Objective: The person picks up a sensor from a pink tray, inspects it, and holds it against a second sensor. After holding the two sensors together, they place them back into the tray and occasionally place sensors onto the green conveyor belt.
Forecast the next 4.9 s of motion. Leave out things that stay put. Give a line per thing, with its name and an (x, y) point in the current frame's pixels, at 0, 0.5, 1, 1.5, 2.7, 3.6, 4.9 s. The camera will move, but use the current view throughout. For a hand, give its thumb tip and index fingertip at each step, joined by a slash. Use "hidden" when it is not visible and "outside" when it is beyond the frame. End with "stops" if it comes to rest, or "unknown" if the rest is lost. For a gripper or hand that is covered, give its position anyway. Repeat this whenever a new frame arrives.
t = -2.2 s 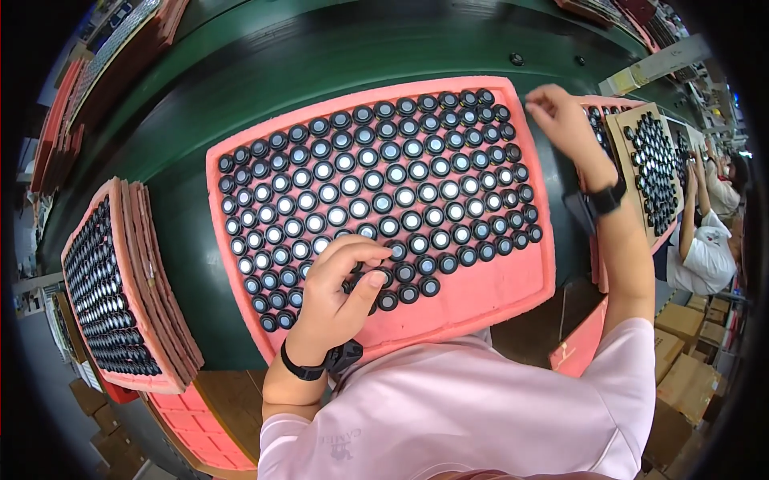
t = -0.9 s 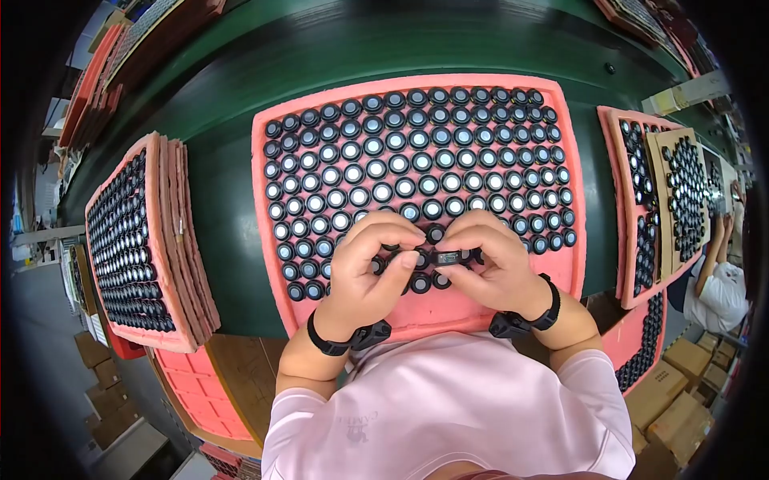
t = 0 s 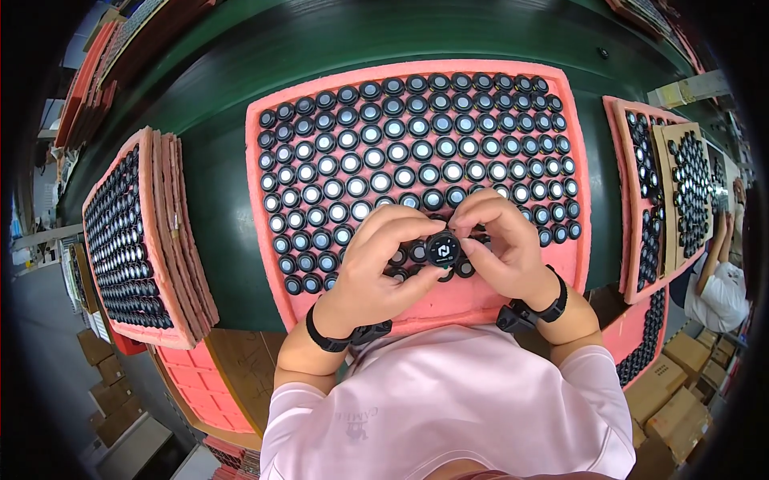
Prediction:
round black sensor: (443, 250) (446, 251) (444, 257) (451, 253) (490, 275) (490, 265) hidden
round black sensor: (602, 53) (602, 53) (602, 53) (602, 53) (602, 53) (602, 53) (443, 260)
left hand: (436, 265)/(436, 225) (440, 269)/(433, 235) (435, 271)/(433, 248) (438, 265)/(437, 241) (433, 251)/(435, 235) (423, 241)/(426, 231) (418, 251)/(413, 235)
right hand: (462, 249)/(460, 223) (452, 263)/(450, 241) (450, 266)/(447, 245) (460, 263)/(457, 240) (505, 286)/(498, 279) (548, 62)/(547, 47) (439, 261)/(437, 242)

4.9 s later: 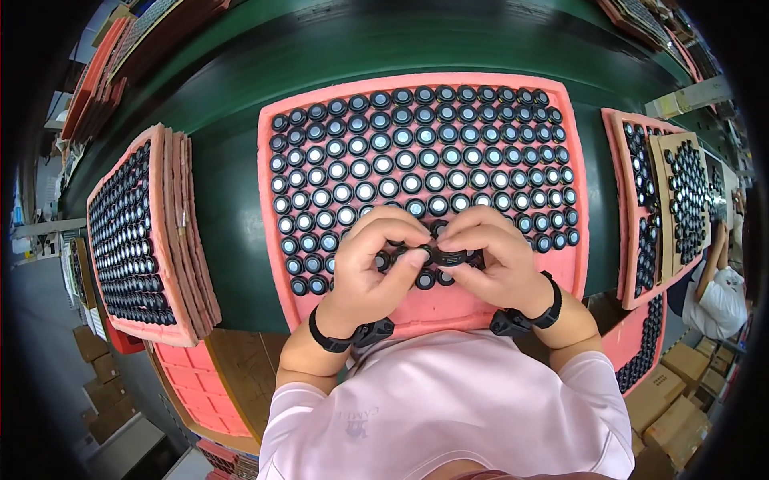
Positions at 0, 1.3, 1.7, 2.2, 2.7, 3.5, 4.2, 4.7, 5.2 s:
round black sensor: (451, 257) (453, 251) (451, 256) (453, 258) (451, 251) (452, 251) (446, 256) (495, 254) (502, 274)
left hand: (425, 252)/(420, 237) (438, 267)/(439, 235) (440, 268)/(442, 246) (442, 270)/(443, 251) (433, 263)/(435, 233) (431, 260)/(434, 231) (446, 266)/(445, 242) (443, 263)/(447, 233) (434, 254)/(442, 233)
right hand: (444, 264)/(442, 244) (460, 263)/(455, 239) (458, 268)/(458, 244) (460, 270)/(458, 249) (461, 265)/(455, 232) (447, 274)/(450, 229) (454, 264)/(456, 246) (503, 267)/(505, 251) (515, 289)/(512, 279)

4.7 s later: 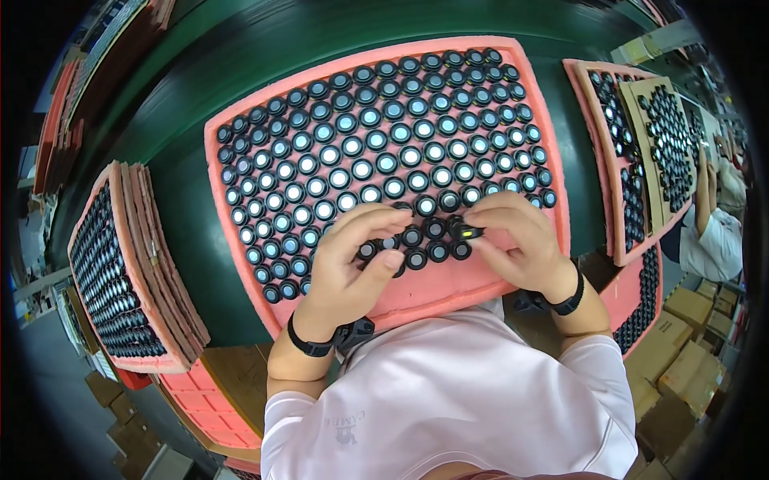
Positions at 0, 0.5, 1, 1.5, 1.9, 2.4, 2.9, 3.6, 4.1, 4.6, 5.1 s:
round black sensor: (465, 229) (480, 248) (470, 243) (470, 243) (470, 243) (470, 243) (470, 243) (470, 243) hidden hidden hidden
round black sensor: hidden hidden hidden hidden hidden hidden (633, 159) (405, 209) (409, 222) (430, 218) (430, 219)
left hand: (405, 249)/(405, 217) (393, 241)/(400, 217) (393, 240)/(402, 222) (384, 233)/(394, 220) (384, 233)/(394, 221) (387, 236)/(395, 224) (387, 237)/(397, 225) (400, 241)/(386, 203) (394, 237)/(387, 207) (394, 237)/(388, 213) (397, 245)/(390, 214)
right hand: (476, 243)/(473, 225) (496, 261)/(491, 252) (515, 245)/(515, 231) (646, 161)/(652, 151) (631, 163)/(637, 148) (631, 163)/(633, 149) (635, 166)/(635, 151) (418, 227)/(391, 193) (410, 232)/(389, 201) (421, 227)/(418, 203) (425, 233)/(421, 210)

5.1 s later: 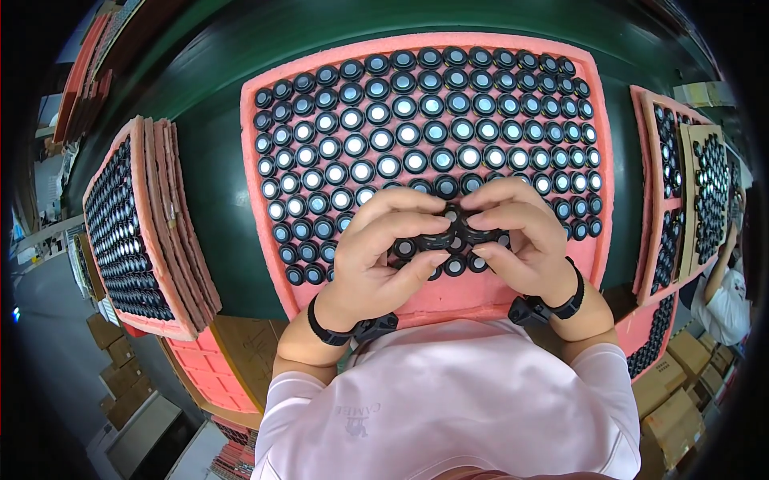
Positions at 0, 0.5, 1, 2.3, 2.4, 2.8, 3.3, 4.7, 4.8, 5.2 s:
round black sensor: (435, 240) (435, 228) (439, 229) (436, 231) (435, 228) (436, 227) (439, 226) (545, 272) (543, 267) (542, 257)
round black sensor: (482, 233) (477, 224) (478, 226) (478, 227) (476, 223) (476, 224) (476, 223) (559, 264) (561, 262) (557, 253)
left hand: (442, 253)/(442, 222) (433, 251)/(429, 206) (440, 252)/(439, 215) (443, 253)/(440, 221) (441, 250)/(438, 218) (440, 249)/(438, 216) (440, 249)/(437, 221) (535, 279)/(547, 267) (533, 273)/(548, 260) (530, 266)/(549, 243)
right hand: (473, 246)/(475, 223) (477, 245)/(488, 216) (473, 248)/(484, 215) (473, 242)/(474, 222) (471, 245)/(473, 221) (470, 245)/(479, 209) (469, 247)/(478, 216) (561, 273)/(571, 258) (562, 275)/(573, 258) (555, 268)/(569, 248)

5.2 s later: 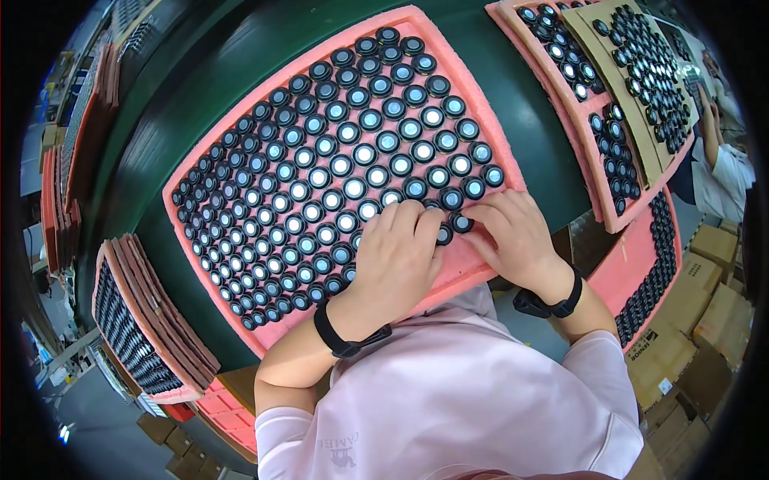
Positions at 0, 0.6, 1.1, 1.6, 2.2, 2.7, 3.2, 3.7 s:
round black sensor: outside outside outside (333, 211) (420, 243) (265, 275) (258, 292) (301, 312)
round black sensor: hidden hidden hidden hidden hidden hidden (584, 68) (520, 202)
left hand: (435, 248)/(440, 218) (397, 269)/(387, 242) (310, 259)/(299, 248) (355, 225)/(352, 198) (397, 228)/(397, 204) (261, 275)/(267, 260) (251, 297)/(257, 286) (309, 301)/(298, 289)
right hand: (474, 237)/(472, 212) (470, 41)/(469, 19) outside (359, 214)/(345, 179) (437, 237)/(428, 204) (587, 84)/(580, 66) (585, 75)/(579, 55) (515, 214)/(512, 182)

